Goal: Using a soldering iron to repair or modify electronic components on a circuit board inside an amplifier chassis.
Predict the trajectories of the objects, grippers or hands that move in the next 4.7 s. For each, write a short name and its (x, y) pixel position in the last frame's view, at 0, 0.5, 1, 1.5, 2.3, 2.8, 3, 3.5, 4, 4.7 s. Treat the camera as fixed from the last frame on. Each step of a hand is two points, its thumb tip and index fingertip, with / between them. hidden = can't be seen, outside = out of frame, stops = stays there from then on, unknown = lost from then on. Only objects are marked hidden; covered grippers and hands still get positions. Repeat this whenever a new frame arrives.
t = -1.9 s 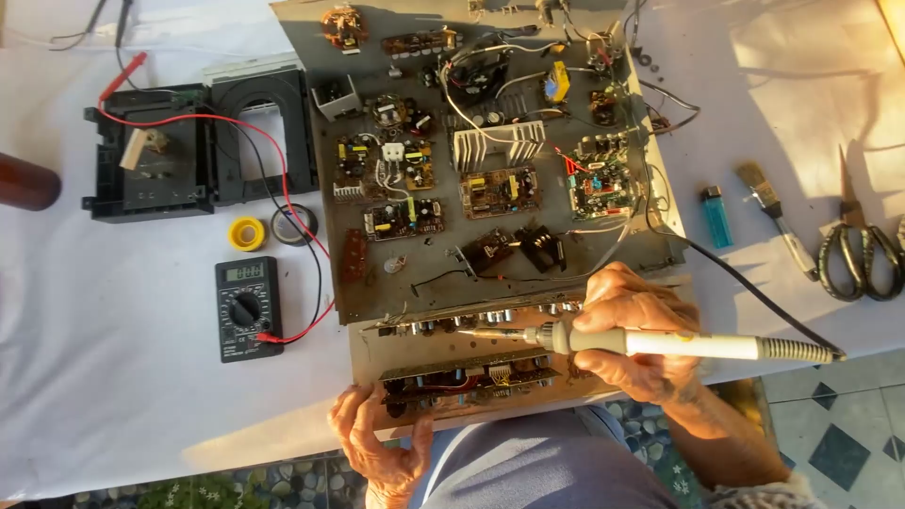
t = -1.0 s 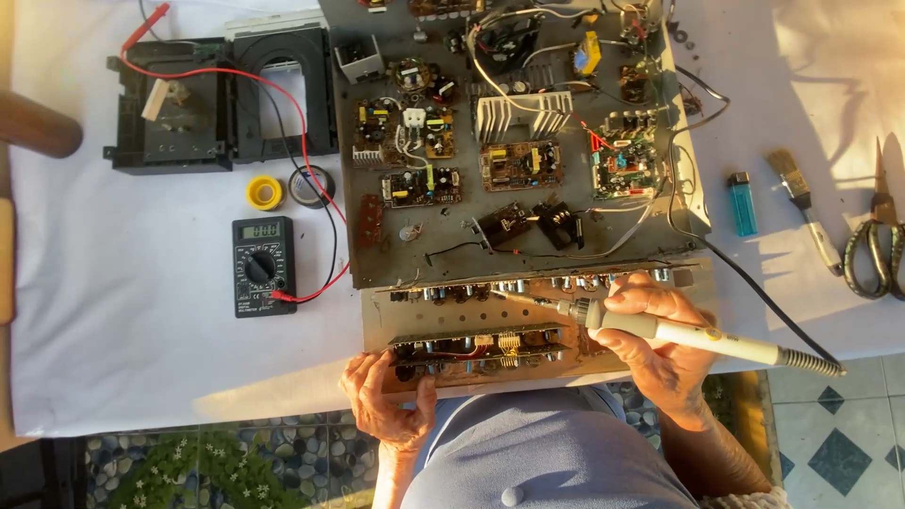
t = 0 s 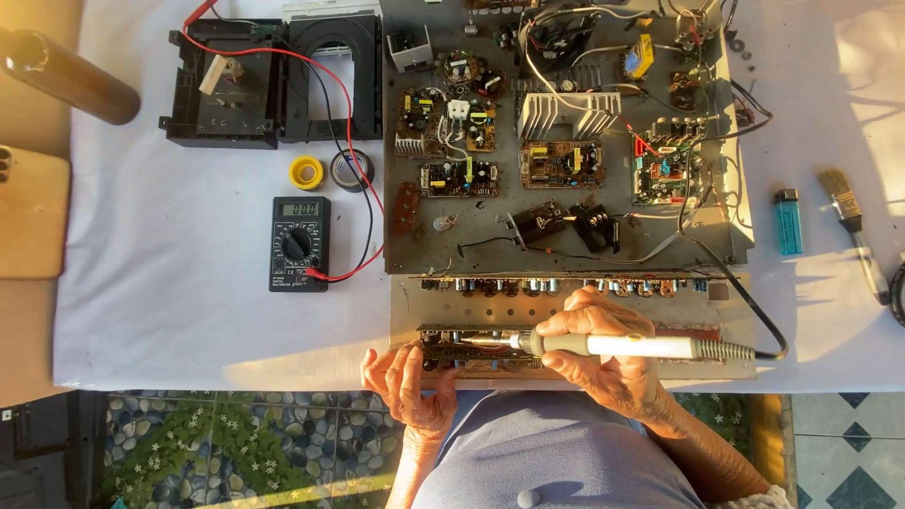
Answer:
white and grey soldering iron: (608, 345) (595, 345) (578, 365) (571, 371) (578, 378) (577, 383) (577, 381) (580, 380) (578, 373) (648, 375)
right hand: (545, 355)/(544, 331) (538, 346)/(539, 332) (514, 357)/(525, 340) (507, 355)/(517, 339) (516, 359)/(528, 346) (513, 359)/(526, 351) (514, 357)/(525, 348) (517, 361)/(527, 347) (511, 358)/(526, 342) (579, 354)/(587, 340)

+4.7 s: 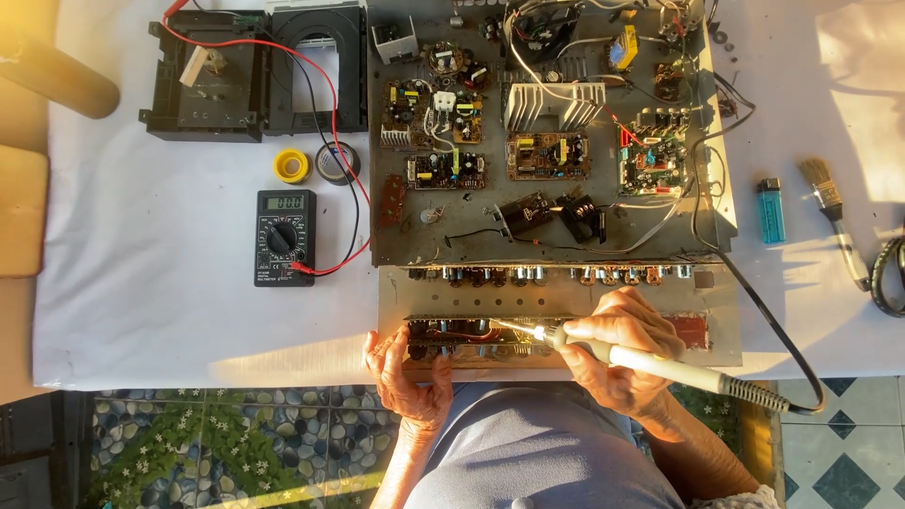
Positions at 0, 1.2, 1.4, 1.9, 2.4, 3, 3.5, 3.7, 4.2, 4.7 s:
white and grey soldering iron: (633, 359) (638, 349) (638, 342) (742, 347) (739, 335) (709, 326) (712, 328) (706, 327) (714, 326) (718, 326)
amplifier front panel with circuit boards: (557, 320) (562, 314) (564, 312) (572, 290) (581, 272) (577, 268) stops
left hand: (439, 356)/(404, 341) (437, 364)/(403, 327) (433, 363)/(404, 322) (423, 317)/(356, 287) (439, 295)/(388, 270) (434, 285)/(387, 268) (433, 279)/(385, 262) (437, 276)/(388, 259) (443, 287)/(391, 256) (423, 291)/(389, 252)
right hand: (565, 340)/(573, 326) (604, 345)/(611, 315) (606, 338)/(616, 312) (690, 333)/(703, 305) (656, 311)/(665, 283) (631, 292)/(639, 273) (639, 297)/(647, 275) (632, 295)/(642, 273) (642, 292)/(647, 274) (643, 293)/(644, 273)

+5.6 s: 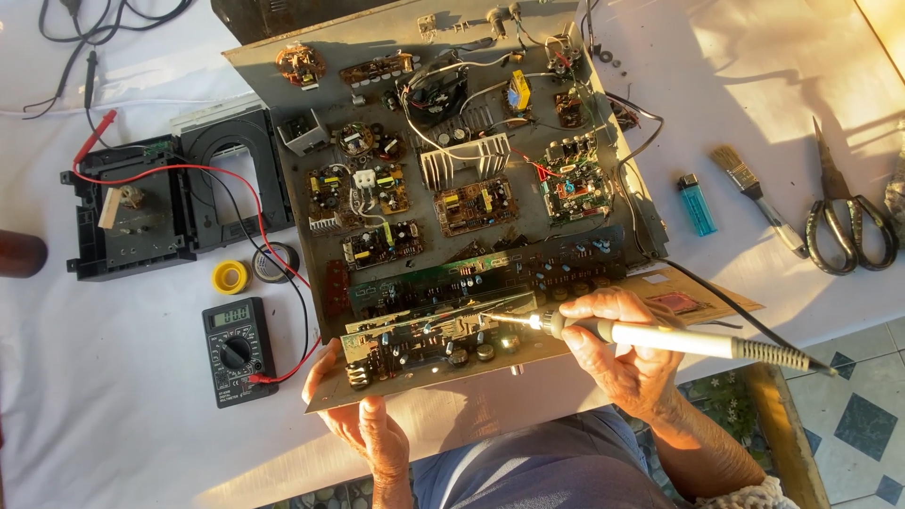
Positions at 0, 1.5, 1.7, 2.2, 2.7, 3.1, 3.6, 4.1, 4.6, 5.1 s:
white and grey soldering iron: (645, 336) (641, 360) (638, 357) (631, 363) stops
right hand: (572, 330)/(573, 309) (565, 346)/(563, 322) (562, 345)/(562, 318) (552, 346)/(556, 319) (548, 347)/(556, 322) (549, 349)/(557, 321) (551, 350)/(558, 322) (549, 348)/(553, 322) (549, 346)/(554, 320) (542, 342)/(550, 315)

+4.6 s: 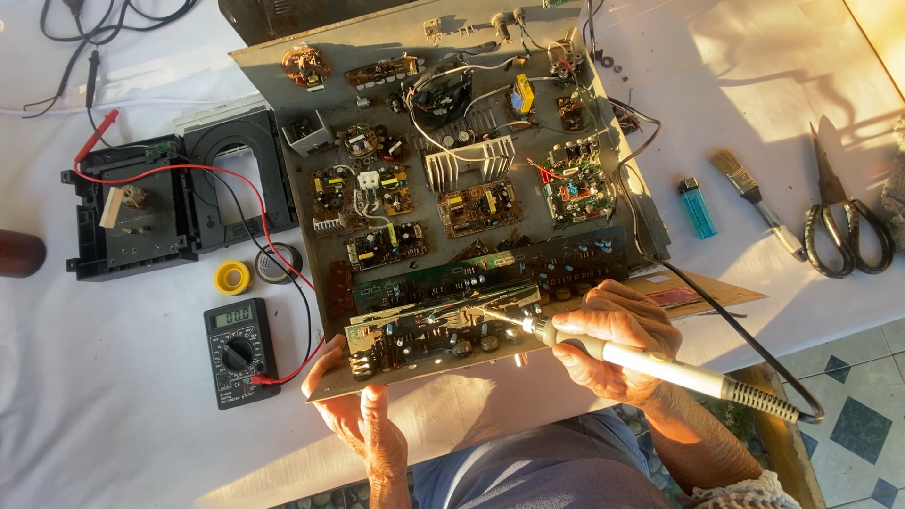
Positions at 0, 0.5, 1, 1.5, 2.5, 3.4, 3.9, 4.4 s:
right hand: (558, 345)/(564, 319) (551, 341)/(559, 313) (548, 337)/(564, 305) (554, 344)/(562, 319) (545, 333)/(559, 310) stops

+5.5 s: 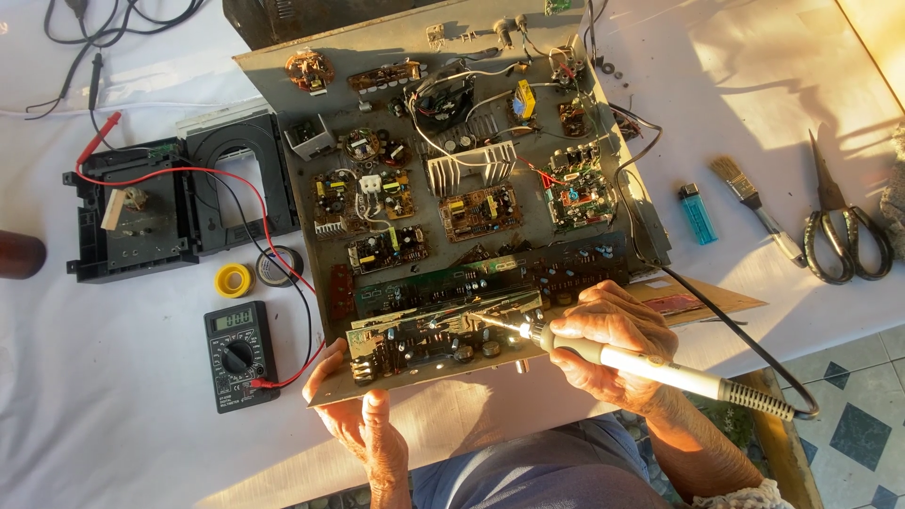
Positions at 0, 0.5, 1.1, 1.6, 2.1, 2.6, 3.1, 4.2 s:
left hand: (376, 388)/(337, 358) (375, 388)/(337, 358) (374, 388)/(337, 358) (375, 388)/(338, 358) (376, 388)/(337, 358) (376, 389)/(337, 358) (376, 390)/(338, 360) (377, 398)/(310, 371)
right hand: (551, 352)/(562, 323) (545, 348)/(598, 310) (541, 342)/(558, 320) (549, 349)/(557, 320) (552, 357)/(557, 326) (545, 360)/(555, 328) (545, 362)/(556, 331) (531, 350)/(538, 325)

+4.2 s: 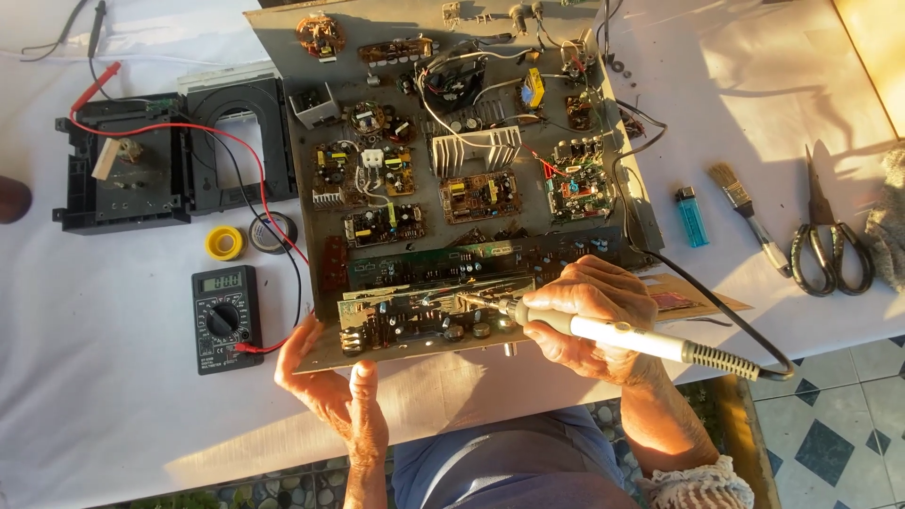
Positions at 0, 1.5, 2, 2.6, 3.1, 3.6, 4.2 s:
white and grey soldering iron: (605, 332) (632, 325) (635, 320) (642, 300) (637, 297) (632, 292) (639, 296)
left hand: (365, 362)/(299, 332) (496, 342)/(477, 340) (494, 343)/(476, 339) (492, 337)/(475, 338) (492, 337)/(474, 335) (499, 338)/(474, 336) (493, 330)/(474, 336)
right hand: (523, 323)/(532, 299) (553, 313)/(555, 285) (555, 310)/(552, 284) (571, 292)/(570, 273) stops

